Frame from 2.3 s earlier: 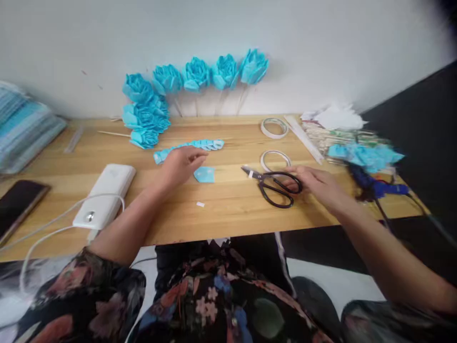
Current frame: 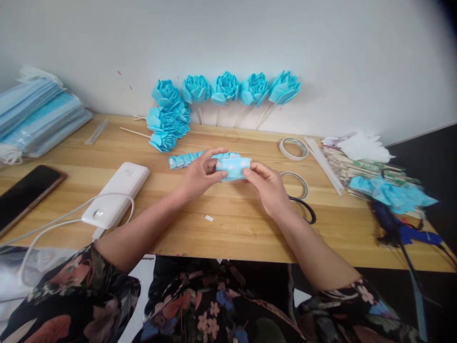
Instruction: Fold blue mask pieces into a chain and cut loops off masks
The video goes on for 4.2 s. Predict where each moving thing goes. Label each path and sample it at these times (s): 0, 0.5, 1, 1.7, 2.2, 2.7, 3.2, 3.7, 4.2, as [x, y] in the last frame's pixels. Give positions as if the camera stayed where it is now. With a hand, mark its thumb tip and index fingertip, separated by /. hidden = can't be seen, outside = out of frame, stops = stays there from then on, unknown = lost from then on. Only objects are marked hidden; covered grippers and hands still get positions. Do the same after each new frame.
small blue mask piece with white backing: [233, 169] [235, 171] [234, 171] [231, 181] [227, 187] [228, 187] [228, 185] [230, 185] [232, 174]
left hand: [231, 175]/[229, 153] [225, 166]/[223, 148] [224, 159]/[223, 147] [231, 172]/[227, 178] [232, 176]/[227, 180] [234, 177]/[229, 180] [232, 174]/[227, 178] [234, 174]/[227, 177] [231, 161]/[223, 169]
right hand: [242, 170]/[241, 174] [240, 173]/[238, 173] [239, 173]/[244, 180] [240, 173]/[238, 176] [235, 180]/[234, 183] [238, 177]/[239, 180] [242, 171]/[236, 172] [238, 177]/[235, 179] [236, 177]/[240, 177]

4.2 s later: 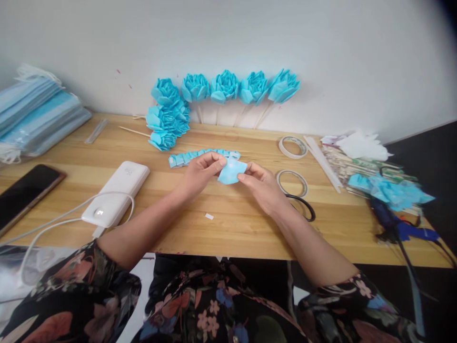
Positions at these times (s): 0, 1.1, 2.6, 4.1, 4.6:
small blue mask piece with white backing: [232, 171] [238, 167] [229, 161] [233, 167] [234, 163]
left hand: [230, 159]/[223, 168] [230, 157]/[222, 167] [228, 161]/[232, 165] [229, 167]/[229, 158] [232, 169]/[227, 180]
right hand: [236, 175]/[240, 175] [244, 168]/[246, 168] [243, 172]/[241, 170] [236, 177]/[232, 160] [238, 174]/[236, 157]

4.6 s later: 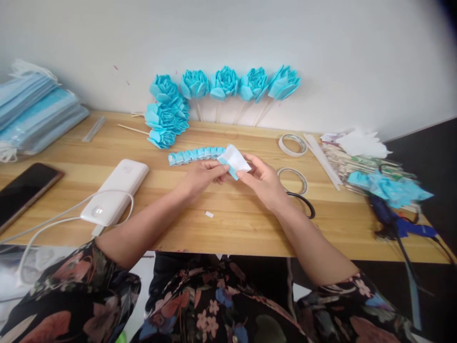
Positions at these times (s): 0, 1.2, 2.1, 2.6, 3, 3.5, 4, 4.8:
small blue mask piece with white backing: [234, 161] [232, 161] [228, 157] [227, 157] [237, 164] [240, 163] [239, 163] [235, 177]
left hand: [232, 167]/[227, 178] [235, 174]/[231, 184] [230, 166]/[224, 177] [227, 163]/[221, 172] [232, 172]/[221, 180] [237, 178]/[230, 182] [234, 167]/[228, 174] [233, 173]/[227, 181]
right hand: [238, 171]/[236, 155] [240, 170]/[242, 170] [237, 173]/[239, 168] [239, 173]/[240, 168] [235, 172]/[238, 176] [238, 170]/[237, 171] [236, 170]/[236, 172] [241, 172]/[241, 170]

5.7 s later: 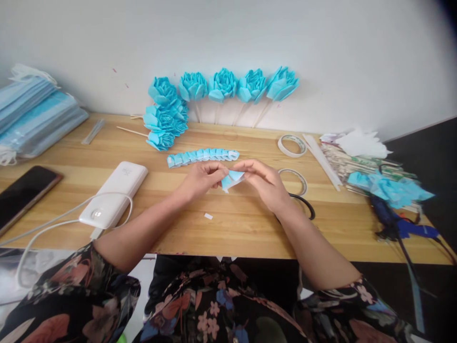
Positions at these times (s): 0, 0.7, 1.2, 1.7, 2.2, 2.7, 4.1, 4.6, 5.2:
small blue mask piece with white backing: [231, 178] [239, 175] [232, 165] [232, 163] [233, 164] [233, 166] [236, 169] [231, 166] [234, 171]
right hand: [244, 174]/[234, 169] [238, 173]/[244, 179] [241, 175]/[239, 165] [240, 172]/[240, 173] [238, 171]/[241, 173] [237, 173]/[241, 174] [237, 170]/[240, 177] [239, 172]/[237, 171] [234, 180]/[229, 171]

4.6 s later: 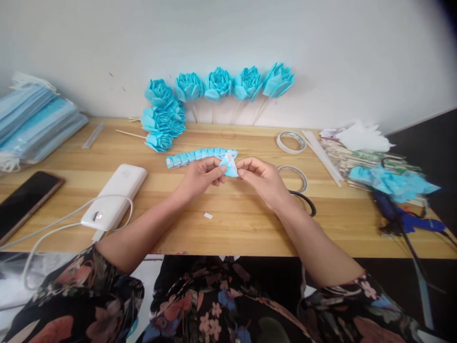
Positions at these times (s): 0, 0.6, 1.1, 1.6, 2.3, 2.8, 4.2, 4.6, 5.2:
right hand: [237, 170]/[235, 170] [232, 179]/[227, 170] [241, 171]/[235, 153] [233, 173]/[230, 175] [231, 176]/[235, 153] [237, 173]/[237, 169] [232, 177]/[234, 178] [232, 175]/[235, 166] [234, 176]/[233, 153]

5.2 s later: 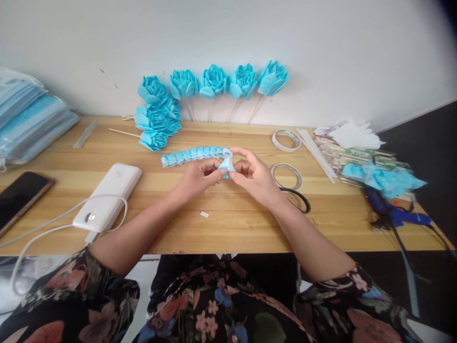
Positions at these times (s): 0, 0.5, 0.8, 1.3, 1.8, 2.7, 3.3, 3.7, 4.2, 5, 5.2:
left hand: [230, 171]/[223, 178] [226, 167]/[216, 174] [226, 166]/[216, 175] [228, 168]/[217, 176] [223, 163]/[214, 173] [223, 165]/[216, 174] [230, 168]/[218, 176] stops
right hand: [229, 174]/[228, 151] [231, 174]/[226, 154] [236, 173]/[227, 157] [227, 177]/[226, 175] [229, 176]/[227, 171] [229, 176]/[223, 169] [228, 172]/[228, 173] [228, 172]/[232, 168] [228, 173]/[228, 154] [227, 175]/[224, 163] [226, 175]/[226, 168]

